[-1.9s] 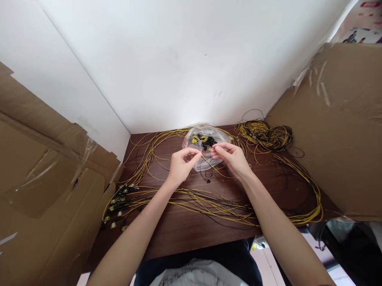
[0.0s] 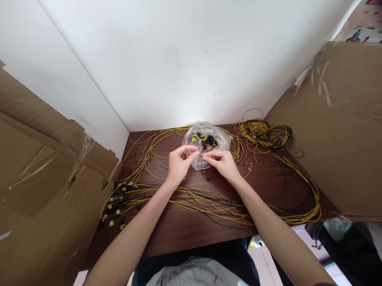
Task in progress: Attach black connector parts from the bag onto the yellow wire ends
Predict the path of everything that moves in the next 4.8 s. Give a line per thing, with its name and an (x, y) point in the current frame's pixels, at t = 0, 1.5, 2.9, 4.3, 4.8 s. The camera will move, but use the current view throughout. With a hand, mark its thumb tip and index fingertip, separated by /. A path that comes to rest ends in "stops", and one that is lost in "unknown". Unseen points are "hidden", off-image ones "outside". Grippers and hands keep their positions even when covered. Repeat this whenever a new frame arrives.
left hand: (199, 153)/(198, 151) (201, 154)/(201, 152) (200, 157)/(203, 155) (205, 158)/(204, 157) (202, 156)/(202, 158)

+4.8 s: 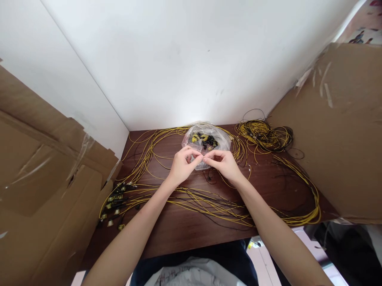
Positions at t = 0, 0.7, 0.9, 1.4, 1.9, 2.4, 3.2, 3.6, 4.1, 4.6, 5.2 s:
yellow and black wire pair: (204, 157) (203, 158) (202, 157) (207, 150) (204, 155) (203, 155) (204, 156) (203, 153) (201, 155) stops
right hand: (203, 160)/(204, 161) (203, 160)/(203, 162) (205, 158)/(205, 160) (210, 151)/(209, 152) (205, 155)/(205, 156) (204, 156)/(203, 156) (204, 155)/(204, 156) (205, 154)/(204, 155) (200, 157)/(201, 157) (202, 156)/(203, 156) (202, 158)/(202, 160)

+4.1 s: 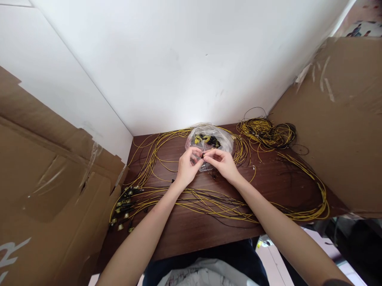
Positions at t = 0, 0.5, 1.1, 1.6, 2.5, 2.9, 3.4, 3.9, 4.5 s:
left hand: (204, 159)/(202, 153) (202, 158)/(205, 155) (203, 158)/(206, 159) (204, 159)/(207, 157) (205, 159)/(208, 158) (204, 158)/(207, 163) (204, 158)/(207, 159) stops
right hand: (204, 158)/(204, 158) (206, 157)/(206, 157) (205, 159)/(205, 161) (208, 160)/(207, 162) (208, 161)/(207, 163) (207, 162)/(207, 164) stops

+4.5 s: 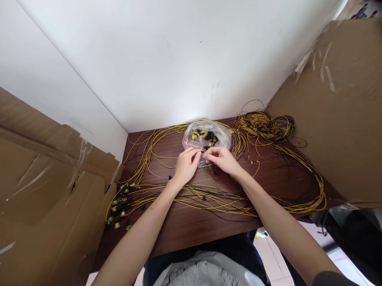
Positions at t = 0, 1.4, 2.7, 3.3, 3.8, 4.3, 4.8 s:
right hand: (204, 156)/(205, 161) (206, 154)/(206, 156) (205, 157)/(209, 151) (206, 157)/(212, 152) (206, 156)/(213, 152) (208, 158)/(211, 157) (205, 156)/(210, 155)

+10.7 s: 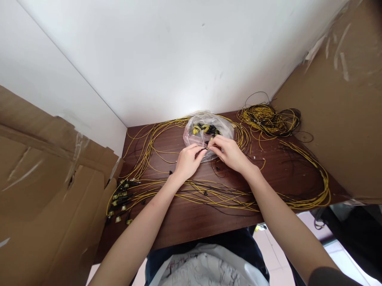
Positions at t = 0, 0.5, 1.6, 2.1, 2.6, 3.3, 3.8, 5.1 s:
left hand: (206, 151)/(208, 151) (207, 152)/(209, 148) (205, 150)/(208, 147) (205, 150)/(208, 146) (202, 150)/(205, 146) (201, 148)/(203, 145) (204, 148)/(206, 141) (205, 149)/(209, 141)

